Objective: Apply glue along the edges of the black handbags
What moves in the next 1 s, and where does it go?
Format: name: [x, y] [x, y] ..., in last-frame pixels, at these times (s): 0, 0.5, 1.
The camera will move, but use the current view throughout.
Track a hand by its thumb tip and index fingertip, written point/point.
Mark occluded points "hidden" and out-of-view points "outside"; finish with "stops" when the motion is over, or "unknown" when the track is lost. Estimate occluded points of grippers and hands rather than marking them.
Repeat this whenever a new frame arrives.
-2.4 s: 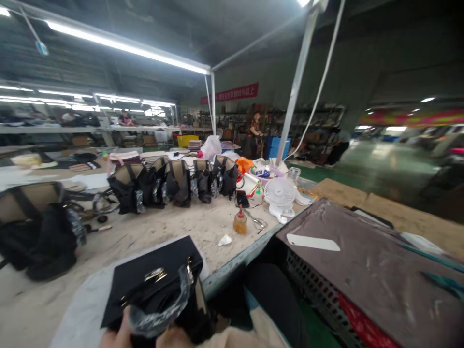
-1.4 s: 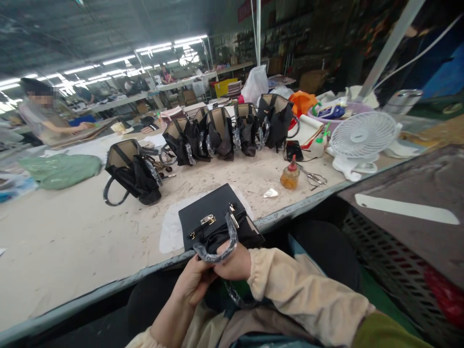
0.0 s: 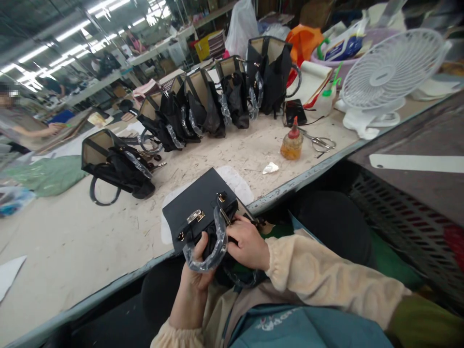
right hand: [230, 242]/[228, 245] [236, 238]/[235, 226] [225, 237]/[228, 241]

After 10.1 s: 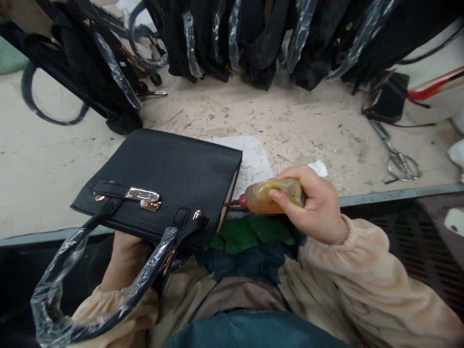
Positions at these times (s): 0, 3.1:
amber glue bottle with red nozzle: [268, 196] [282, 169]
left hand: [160, 214]/[145, 220] [151, 219]/[143, 228]
right hand: [271, 192]/[278, 185] [287, 162]/[294, 157]

